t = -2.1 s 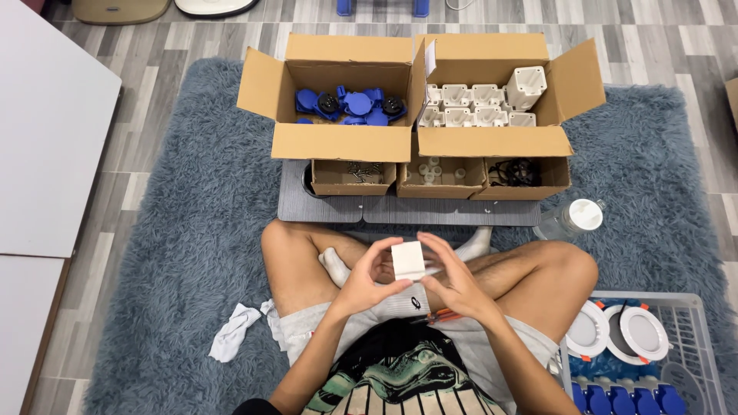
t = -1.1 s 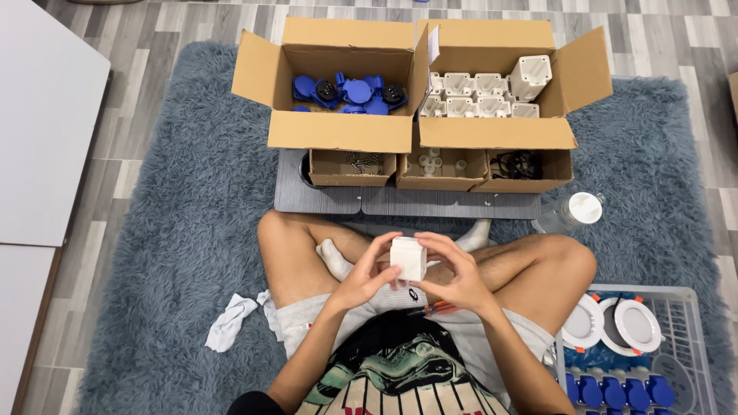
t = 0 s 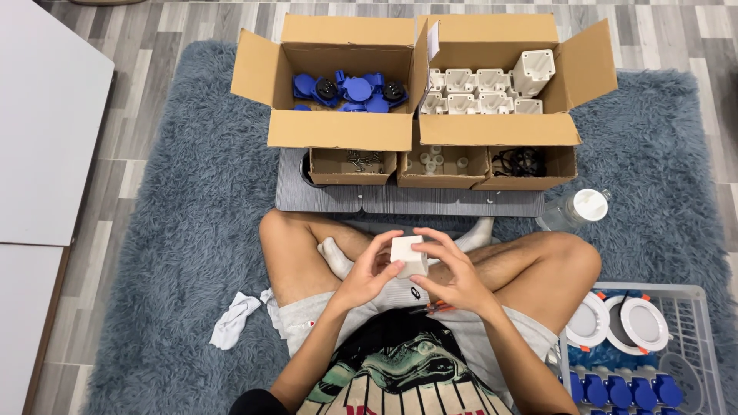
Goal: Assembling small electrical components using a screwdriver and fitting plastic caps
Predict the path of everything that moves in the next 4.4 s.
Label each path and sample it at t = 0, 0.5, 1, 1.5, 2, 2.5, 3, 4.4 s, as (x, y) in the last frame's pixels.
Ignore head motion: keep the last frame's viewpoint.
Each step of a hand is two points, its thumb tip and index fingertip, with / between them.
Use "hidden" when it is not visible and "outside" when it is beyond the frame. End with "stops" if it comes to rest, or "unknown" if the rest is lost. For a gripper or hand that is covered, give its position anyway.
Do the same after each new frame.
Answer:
white plastic socket housing: (408, 256) (406, 254) (408, 256) (407, 248) (408, 252) (451, 192) (544, 90) (536, 99)
left hand: (403, 265)/(401, 231) (401, 266)/(401, 233) (403, 269)/(403, 230) (410, 274)/(401, 230) (405, 274)/(408, 247) (397, 259)/(398, 232) (398, 270)/(396, 257) (417, 271)/(412, 256)
right hand: (411, 278)/(410, 245) (412, 278)/(413, 241) (413, 278)/(413, 242) (423, 265)/(424, 228) (414, 269)/(417, 231) (451, 218)/(463, 179) (529, 86)/(555, 74) unknown

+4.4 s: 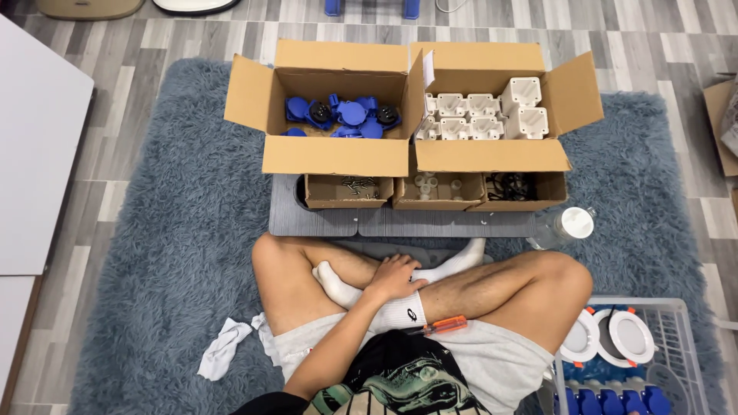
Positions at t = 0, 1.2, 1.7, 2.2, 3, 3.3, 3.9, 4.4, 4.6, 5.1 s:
white socket with blue cap: hidden hidden hidden hidden (435, 234) (435, 225) (432, 221) stops
left hand: (425, 282)/(419, 268) (431, 281)/(427, 266) (432, 281)/(428, 264) (437, 275)/(437, 257) (438, 254)/(437, 226) (436, 242)/(438, 218) (430, 224)/(430, 215) stops

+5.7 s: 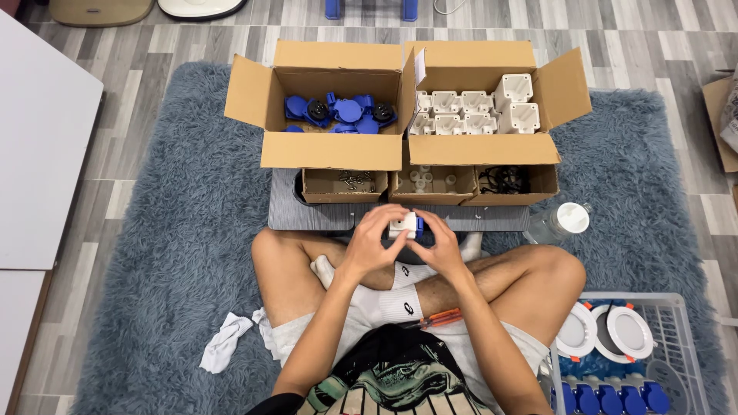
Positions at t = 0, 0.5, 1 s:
left hand: (406, 229)/(404, 222) (405, 222)/(408, 218) (424, 206)/(417, 201)

